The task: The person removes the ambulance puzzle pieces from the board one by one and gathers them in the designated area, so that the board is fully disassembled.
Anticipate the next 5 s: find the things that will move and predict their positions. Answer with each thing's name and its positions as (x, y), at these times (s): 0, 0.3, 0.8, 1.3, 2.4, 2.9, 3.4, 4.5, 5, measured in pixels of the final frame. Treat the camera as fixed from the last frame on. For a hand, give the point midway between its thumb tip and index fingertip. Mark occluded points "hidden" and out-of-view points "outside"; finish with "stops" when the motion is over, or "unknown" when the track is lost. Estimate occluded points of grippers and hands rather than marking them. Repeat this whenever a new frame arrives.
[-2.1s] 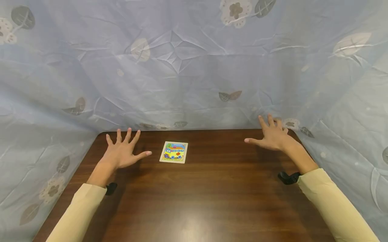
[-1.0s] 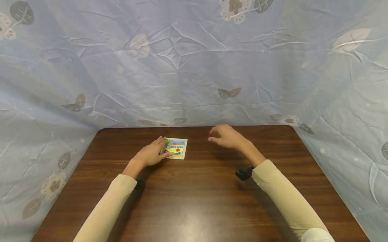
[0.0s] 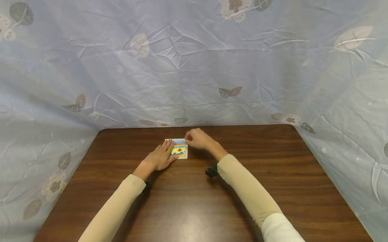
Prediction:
blue corner puzzle piece: (182, 143) (182, 143) (182, 143) (182, 142) (183, 136) (204, 134) (233, 138) (249, 138) (249, 139)
right hand: (185, 141) (184, 142) (183, 143) (183, 142) (184, 134) (206, 132) (234, 135) (251, 136) (252, 136)

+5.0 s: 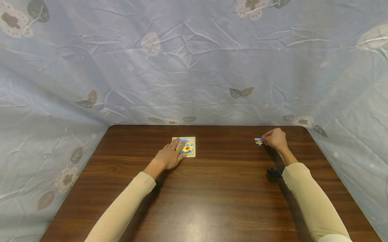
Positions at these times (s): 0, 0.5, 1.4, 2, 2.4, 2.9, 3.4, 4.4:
right hand: (261, 138) (238, 124) (188, 136) (185, 141) stops

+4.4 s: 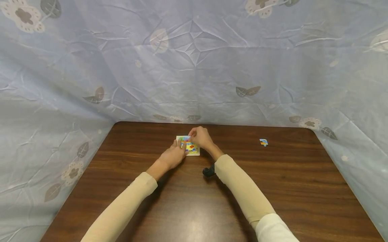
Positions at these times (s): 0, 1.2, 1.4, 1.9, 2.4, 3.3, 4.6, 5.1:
blue and red edge puzzle piece: (187, 138) (230, 130) (236, 132) (249, 136) (253, 139) (251, 138) stops
right hand: (190, 138) (232, 128) (239, 130) (252, 135) (257, 137) (253, 138) (226, 125) (203, 132)

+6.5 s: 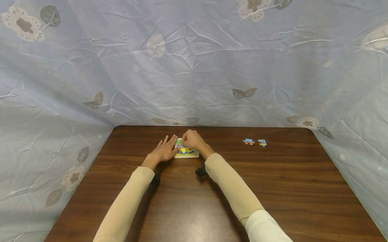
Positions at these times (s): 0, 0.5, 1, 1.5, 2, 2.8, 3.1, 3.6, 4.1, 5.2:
green corner puzzle piece: (180, 142) (180, 142) (180, 141) (180, 140) (185, 135) (218, 132) (228, 134) (237, 140) stops
right hand: (182, 144) (183, 145) (183, 144) (182, 138) (187, 132) (220, 129) (230, 131) (239, 137) (238, 138) (234, 134)

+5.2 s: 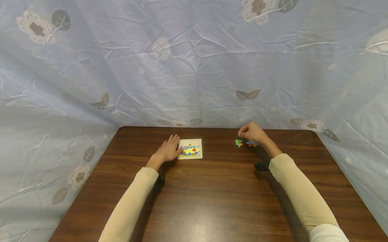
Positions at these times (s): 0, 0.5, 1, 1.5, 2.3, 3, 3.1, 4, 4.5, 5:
puzzle piece with red cross: (196, 149) (196, 149) (196, 149) (196, 149) (196, 148) (197, 145) (199, 143) (238, 136) (256, 141) (266, 151)
left hand: (181, 142) (188, 148) unknown
right hand: (237, 135) (219, 135) (204, 143) (197, 147) (195, 148) (199, 143) (200, 141) (239, 133) (258, 139) (269, 149)

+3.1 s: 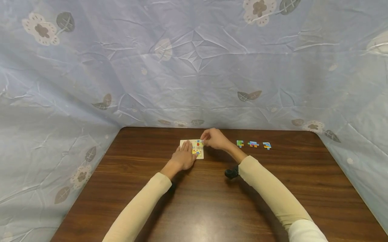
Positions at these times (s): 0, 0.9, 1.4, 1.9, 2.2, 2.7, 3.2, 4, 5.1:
puzzle piece with red cross: (200, 143) (239, 136) (257, 142) (267, 152) (269, 155) (269, 156) (269, 156) hidden (269, 156)
right hand: (201, 142) (240, 134) (259, 140) (270, 149) (271, 152) (272, 154) (272, 154) (231, 133) (190, 145)

